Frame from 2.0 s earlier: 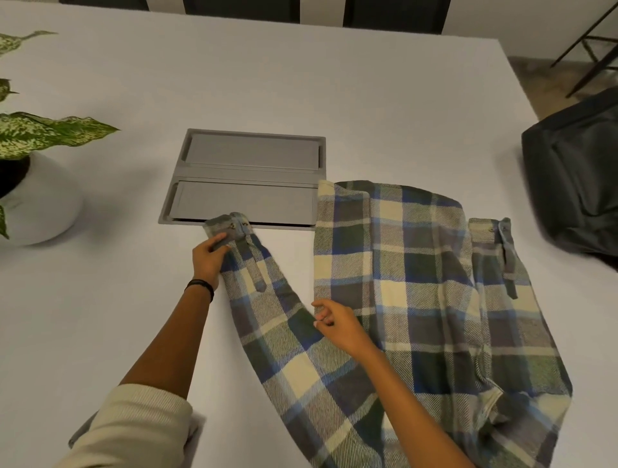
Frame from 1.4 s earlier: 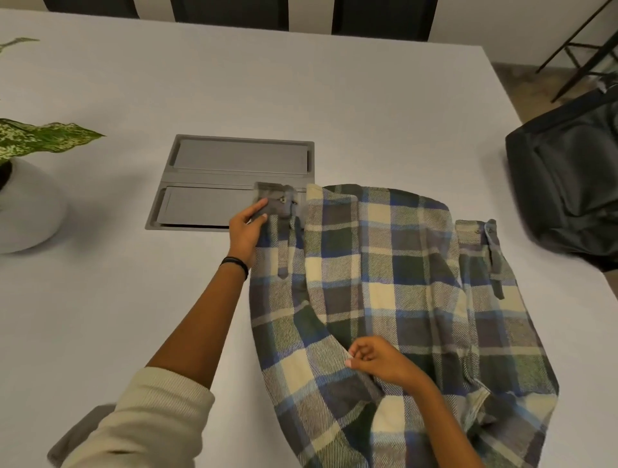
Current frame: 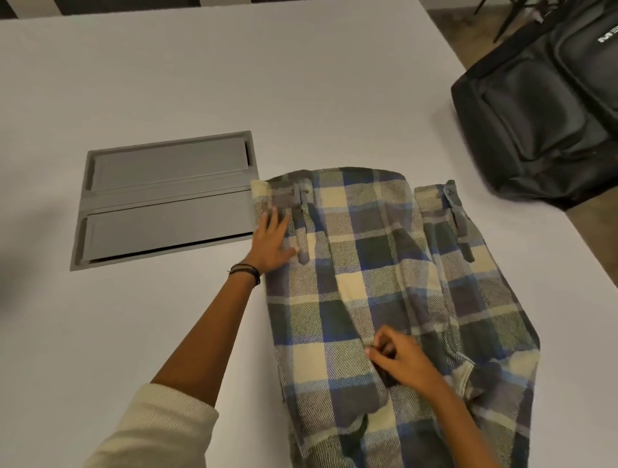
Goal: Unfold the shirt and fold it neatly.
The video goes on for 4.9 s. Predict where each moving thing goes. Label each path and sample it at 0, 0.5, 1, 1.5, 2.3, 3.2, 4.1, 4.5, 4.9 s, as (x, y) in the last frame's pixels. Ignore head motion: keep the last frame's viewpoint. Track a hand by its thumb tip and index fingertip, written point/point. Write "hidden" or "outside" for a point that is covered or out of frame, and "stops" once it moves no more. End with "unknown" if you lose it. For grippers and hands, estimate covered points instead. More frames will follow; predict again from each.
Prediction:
plaid flannel shirt: (391, 323) (381, 336) (381, 336) (381, 336) (362, 336) (355, 332) (362, 333) (368, 341) (363, 344)
left hand: (299, 247)/(285, 209) (311, 306)/(294, 262) (317, 381)/(302, 323) (333, 460)/(325, 375) (462, 409)/(461, 384) (459, 393)/(447, 374) (493, 349)/(481, 338) (474, 349)/(458, 344) (415, 367)/(391, 363)
right hand: (365, 348)/(375, 350) (315, 361)/(314, 328) (328, 418)/(329, 379) (343, 455)/(340, 411) outside outside/(502, 459) outside outside outside

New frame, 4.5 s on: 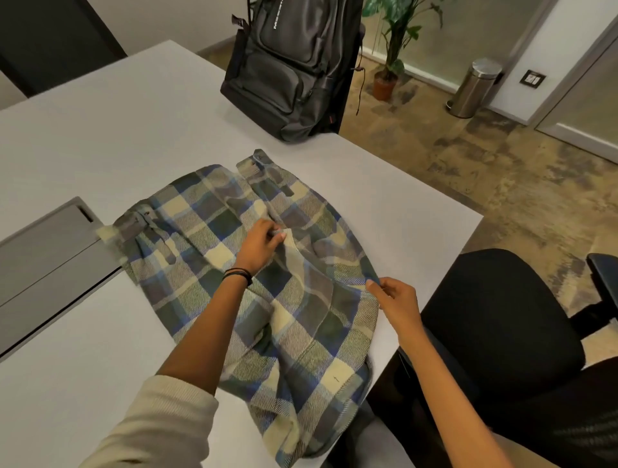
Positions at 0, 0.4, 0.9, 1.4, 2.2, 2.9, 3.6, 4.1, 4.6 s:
plaid flannel shirt: (266, 290) (261, 293) (259, 305) (256, 308) (259, 309) (266, 299) (270, 297) (270, 299) (266, 303)
left hand: (285, 232)/(278, 236) (252, 263)/(241, 273) (235, 301)/(222, 312) (233, 316)/(225, 325) (212, 272)/(216, 270) (219, 255)/(220, 249) (214, 253)/(223, 232) (195, 253)/(194, 231) (190, 272)/(183, 251)
right hand: (366, 282)/(367, 293) (337, 317)/(337, 324) (318, 360)/(325, 362) (322, 368)/(338, 368) (284, 261)/(287, 266) (238, 207)/(239, 202) (215, 189)/(216, 182) (176, 193)/(173, 177) (149, 218)/(139, 202)

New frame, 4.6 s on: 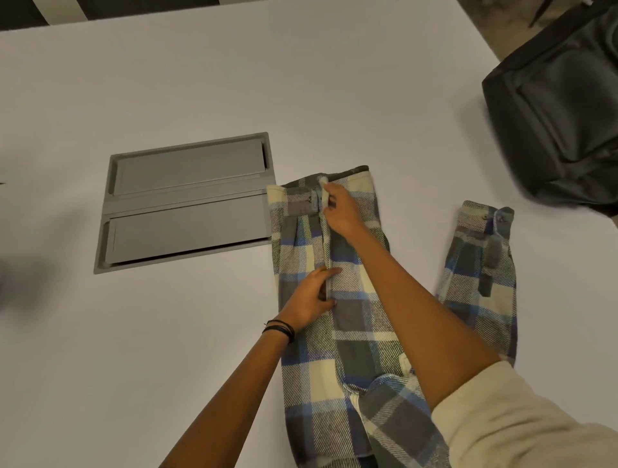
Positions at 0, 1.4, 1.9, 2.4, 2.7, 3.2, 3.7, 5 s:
plaid flannel shirt: (367, 347) (378, 371) (376, 384) (370, 373) (369, 367) (370, 362) (371, 356) (380, 371)
left hand: (333, 300)/(338, 268) (399, 387)/(395, 373) (382, 404)/(369, 411) (411, 353)/(402, 349) (419, 328)/(414, 316) (439, 304)/(429, 286) (435, 297)/(428, 284) (395, 322)/(382, 312)
right hand: (325, 210)/(324, 184) (498, 335)/(520, 319) (491, 320)/(481, 313) (493, 315)/(501, 310) (499, 302)/(509, 293) (495, 259)/(504, 255) (483, 244)/(484, 238) (450, 184)/(439, 173)

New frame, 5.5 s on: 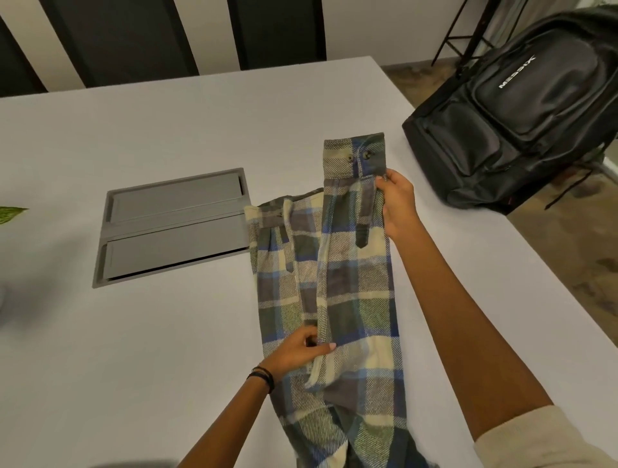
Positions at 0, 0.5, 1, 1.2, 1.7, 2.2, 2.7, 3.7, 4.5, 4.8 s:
plaid flannel shirt: (333, 333) (326, 340) (320, 345) (318, 338) (315, 321) (315, 313) (313, 307) (311, 299) stops
left hand: (334, 345)/(321, 352) (301, 364)/(295, 368) (297, 370)/(290, 379) (296, 367)/(291, 375) (302, 294)/(307, 275) (289, 289)/(296, 270) (290, 285)/(295, 267) (283, 262)/(282, 248) (260, 223)/(241, 222) (262, 223)/(242, 224)
right hand: (375, 179)/(368, 172) (358, 190)/(352, 183) (335, 198)/(330, 189) (333, 200)/(326, 192) (327, 199)/(318, 192) (313, 209)/(309, 201) (304, 224)/(304, 204) (307, 223)/(299, 218) (308, 213)/(329, 204) (305, 213)/(325, 205)

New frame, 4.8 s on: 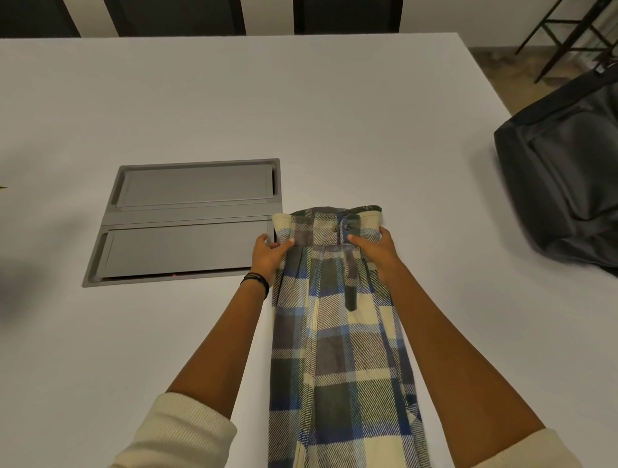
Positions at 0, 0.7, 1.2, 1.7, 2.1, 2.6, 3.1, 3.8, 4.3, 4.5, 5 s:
plaid flannel shirt: (340, 357) (340, 352) (344, 362) (349, 396) (357, 446) (360, 448) (359, 443) (354, 447) stops
left hand: (292, 241)/(268, 235) (292, 235)/(291, 237) (285, 246)/(281, 242) (286, 312)/(282, 299) (290, 413)/(289, 396) (285, 422)/(283, 423) (282, 450)/(276, 442) (361, 450)/(361, 395) (361, 453)/(356, 394) outside/(358, 424) outside
right hand: (350, 236)/(375, 227) (343, 234)/(354, 225) (355, 245)/(376, 228) (380, 297)/(411, 274) (407, 380)/(429, 355) (445, 425)/(430, 403) (423, 437)/(432, 404) (369, 448)/(370, 397) (375, 465)/(371, 391) outside/(380, 432) outside

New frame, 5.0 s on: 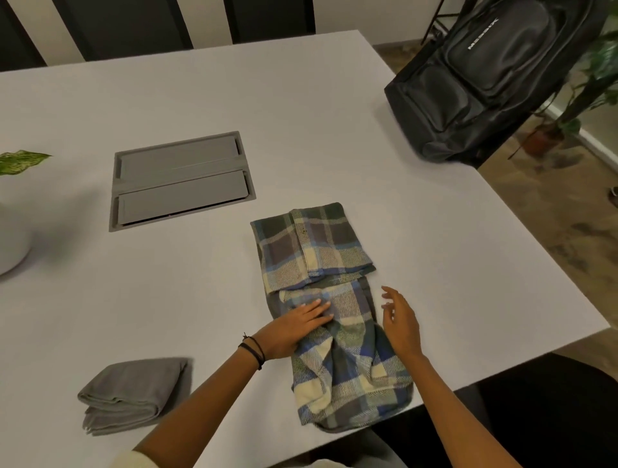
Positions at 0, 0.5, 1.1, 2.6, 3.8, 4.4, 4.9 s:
plaid flannel shirt: (326, 311) (325, 311) (331, 308) (311, 265) (308, 253) stops
left hand: (307, 336)/(331, 308) (306, 406)/(343, 358) (321, 378)/(331, 364) (264, 244)/(273, 248) (276, 250)/(268, 240) (284, 236)/(272, 216) (304, 253)/(297, 241)
right hand: (386, 306)/(383, 290) (379, 335)/(381, 342) (376, 345)/(387, 348) (338, 229)/(334, 237) (345, 223)/(352, 220) (308, 239)/(315, 229) (308, 238)/(317, 218)

